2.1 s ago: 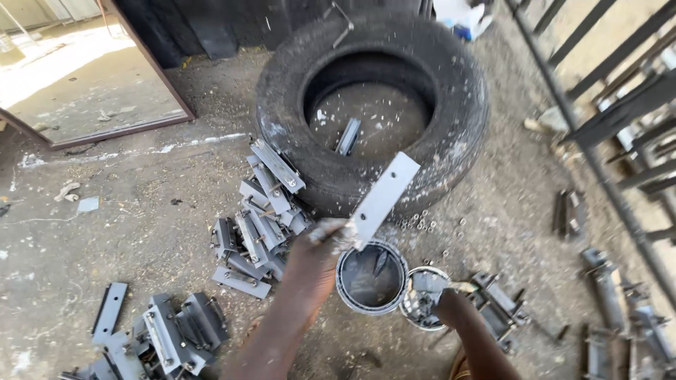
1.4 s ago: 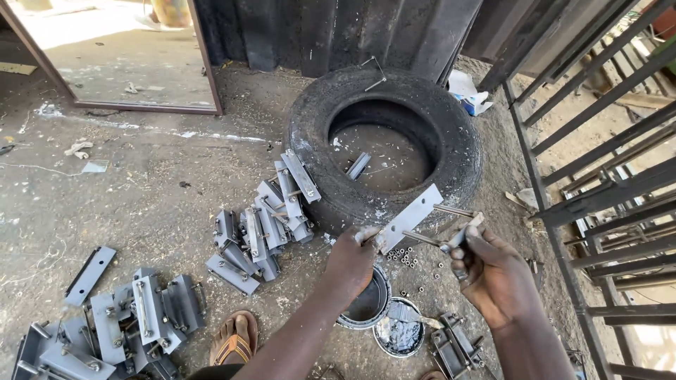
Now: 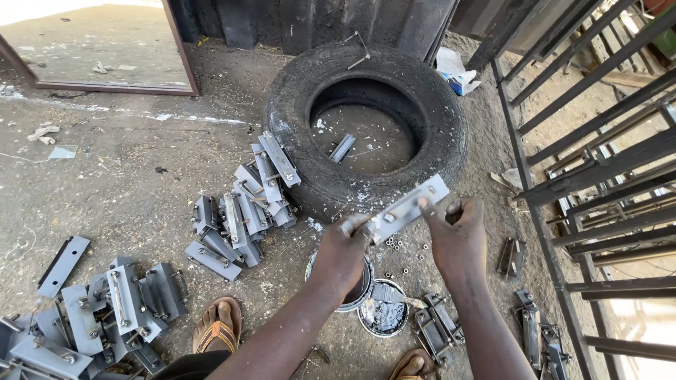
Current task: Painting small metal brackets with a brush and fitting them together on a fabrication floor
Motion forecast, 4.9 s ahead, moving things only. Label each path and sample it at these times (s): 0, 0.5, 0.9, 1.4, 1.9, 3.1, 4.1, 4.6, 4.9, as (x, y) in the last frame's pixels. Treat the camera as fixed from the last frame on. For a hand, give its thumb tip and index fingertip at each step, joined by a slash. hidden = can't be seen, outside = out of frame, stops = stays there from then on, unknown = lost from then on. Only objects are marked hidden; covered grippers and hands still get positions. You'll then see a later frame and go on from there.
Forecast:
grey metal angle bracket: (408, 209) (357, 185) (388, 200) (384, 199) (398, 206) (400, 215) (404, 221) (333, 201) (325, 192)
flat metal strip with two bolts: (409, 205) (358, 180) (387, 200) (388, 199) (404, 211) (402, 223) (406, 223) (330, 192) (321, 181)
left hand: (374, 235)/(379, 230) (348, 226)/(356, 227) (362, 245)/(365, 235) (361, 244)/(367, 228) (369, 251)/(374, 246) (351, 242)/(359, 234) (357, 245)/(366, 231) (319, 220)/(328, 219) (307, 217)/(323, 217)
right hand: (425, 204)/(450, 217) (415, 204)/(404, 181) (415, 220)/(397, 199) (406, 211)/(407, 190) (428, 198)/(435, 210) (429, 215)/(440, 204) (425, 217)/(441, 210) (372, 308)/(366, 309) (308, 363)/(303, 364)

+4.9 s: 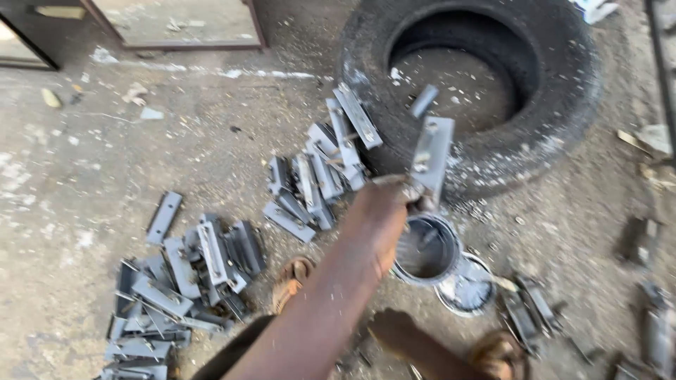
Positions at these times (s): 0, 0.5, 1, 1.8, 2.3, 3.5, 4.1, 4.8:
grey metal angle bracket: (431, 161) (453, 148) (473, 116) (492, 149) (527, 157) (542, 161) (544, 166) (552, 165)
flat metal strip with two bolts: (426, 148) (439, 132) (456, 105) (477, 136) (508, 145) (523, 147) (525, 153) (533, 151)
left hand: (408, 193)/(424, 192) (417, 177)/(421, 171) (435, 170)/(434, 159) (463, 188)/(459, 176) (486, 193)/(482, 183) (490, 200)/(490, 190) (496, 205)/(495, 197) (505, 205)/(499, 197)
right hand: (382, 333)/(376, 332) (375, 347)/(376, 344) (445, 291)/(443, 297) (646, 184)/(622, 187) (641, 191)/(630, 184) (622, 196)/(606, 189) (621, 198)/(607, 190) (645, 192)/(631, 189)

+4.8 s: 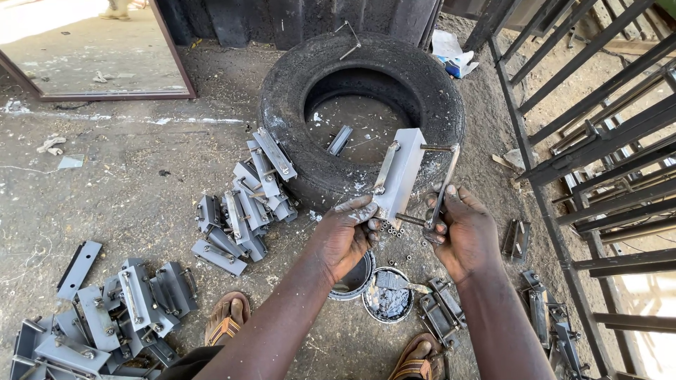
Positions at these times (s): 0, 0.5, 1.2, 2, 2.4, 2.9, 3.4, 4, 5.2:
grey metal angle bracket: (399, 176) (403, 179) (406, 195) (406, 194) (406, 185) (398, 169) (403, 167) (421, 181) (407, 183)
flat metal strip with two bolts: (386, 168) (390, 172) (396, 185) (395, 183) (395, 176) (384, 160) (387, 159) (408, 173) hidden
flat metal strip with two bolts: (444, 187) (446, 190) (451, 204) (446, 204) (444, 205) (441, 180) (440, 177) (443, 191) (405, 179)
left hand: (372, 209)/(370, 204) (374, 211)/(375, 207) (383, 213)/(396, 220) (378, 208)/(393, 215) (375, 206)/(386, 207) (367, 196)/(375, 199) (372, 195)/(381, 200) (384, 206)/(390, 206) (384, 216)/(388, 212)
right hand: (452, 189)/(445, 189) (453, 189)/(443, 194) (457, 200)/(447, 204) (458, 201)/(439, 208) (450, 208)/(430, 205) (443, 188)/(403, 194) (431, 193)/(410, 196) (453, 189)/(436, 192) (426, 195)/(424, 197)

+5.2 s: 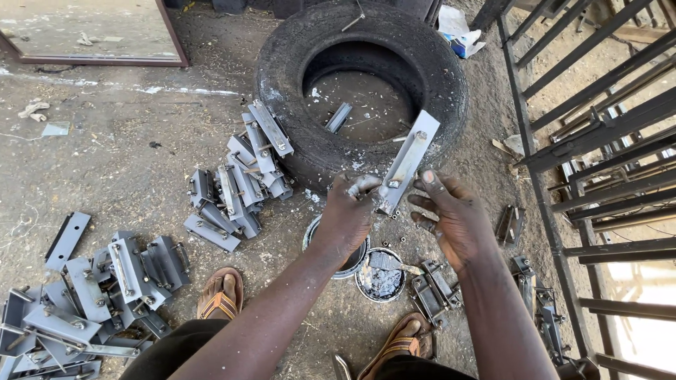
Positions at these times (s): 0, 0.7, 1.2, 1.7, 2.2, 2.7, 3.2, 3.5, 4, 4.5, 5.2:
grey metal angle bracket: (409, 164) (418, 177) (368, 231) (365, 236) (362, 230) (356, 206) (341, 193) (340, 185) (338, 171) (333, 169) (333, 174)
flat metal strip with two bolts: hidden hidden hidden hidden (357, 242) (354, 219) (340, 205) (339, 198) (338, 183) stops
flat metal strip with two bolts: (407, 159) (418, 173) (398, 189) (380, 204) (364, 217) (359, 192) (342, 179) (337, 170) (334, 154) (329, 155) (330, 159)
paintbrush with green-tipped handle: (397, 265) (397, 265) (397, 265) (397, 265) (397, 265) (397, 265) (390, 261) (420, 216) (342, 230) (355, 224) (374, 215)
left hand: (384, 198)/(387, 193) (385, 216)/(389, 209) (354, 246)/(361, 205) (344, 258)/(353, 236) (344, 251)/(344, 223) (339, 231)/(334, 196) (326, 221)/(319, 183) (327, 212)/(315, 178) (328, 200)/(312, 171) (322, 200)/(306, 168) (325, 199)/(308, 175)
right hand: (428, 177)/(425, 179) (396, 192)/(410, 184) (377, 258)/(386, 210) (374, 260)/(371, 223) (412, 215)/(423, 187) (418, 274)/(420, 268) (406, 269)/(404, 257) (428, 220)/(428, 215) (351, 231)/(358, 233) (338, 233)/(342, 231) (399, 219)/(395, 223)

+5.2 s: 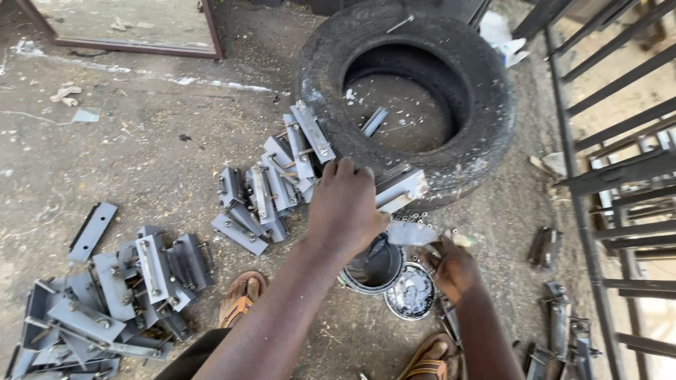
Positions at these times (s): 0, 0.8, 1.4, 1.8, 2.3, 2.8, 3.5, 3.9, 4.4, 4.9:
grey metal angle bracket: (393, 191) (410, 217) (415, 211) (418, 211) (415, 204) (424, 200) (410, 199) (424, 210) stops
flat metal strip with two bolts: (394, 204) (410, 226) (413, 222) (417, 220) (414, 197) (402, 195) (387, 196) (404, 198) stops
flat metal strip with two bolts: (391, 174) (408, 202) hidden hidden hidden hidden hidden hidden hidden hidden
paintbrush with green-tipped handle: (430, 236) (550, 210) (565, 209) (568, 207) (659, 205) outside outside outside outside (674, 186)
left hand: (382, 218)/(365, 189) (398, 239)/(387, 202) (401, 234)/(389, 198) (409, 232)/(391, 198) (412, 211)/(406, 198) (399, 207)/(410, 197) (382, 210)/(390, 203) (404, 211)/(414, 202) stops
right hand: (441, 237)/(438, 242) (537, 210)/(536, 205) (540, 208)/(545, 199) (536, 205)/(536, 197) (589, 192)/(589, 198) (631, 157)/(632, 151) (589, 165)/(583, 157) (572, 159)/(568, 149) (616, 156)/(629, 150) (561, 166)/(570, 160)

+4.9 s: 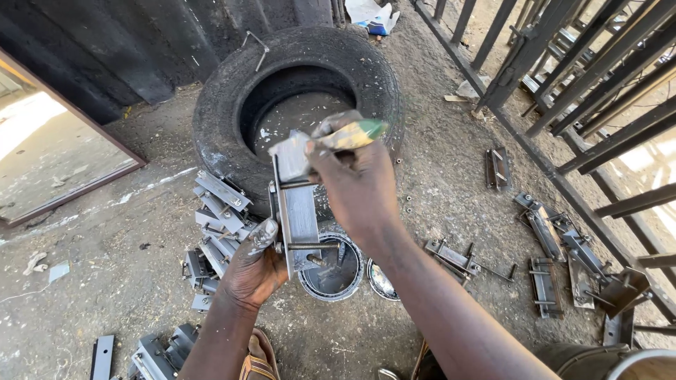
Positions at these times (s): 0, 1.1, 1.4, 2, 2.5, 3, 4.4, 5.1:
grey metal angle bracket: (299, 215) (308, 217) (307, 210) (289, 205) (285, 200) (305, 214) (300, 205) (275, 201)
flat metal strip with two bolts: (275, 215) (303, 214) (310, 213) (298, 215) (293, 210) (307, 228) (303, 221) (285, 210)
flat metal strip with two bolts: hidden hidden (295, 194) (284, 186) (276, 187) (299, 198) (296, 190) (266, 186)
paintbrush with green-tipped handle: (325, 145) (369, 118) (361, 130) (352, 154) (355, 149) (361, 144) (366, 148) (343, 168)
left hand: (278, 226)/(289, 215) (303, 226)/(302, 213) (309, 237)/(295, 213) (290, 235)/(267, 203) (294, 228)/(261, 217) (306, 243)/(279, 217) (296, 238)/(275, 206) (283, 226)/(253, 200)
right hand: (316, 148)/(320, 140) (353, 117)/(365, 109) (351, 130)/(361, 119) (345, 164)/(345, 150) (351, 158)/(353, 147) (352, 145)/(365, 132) (359, 148)/(363, 139) (336, 172)/(340, 155)

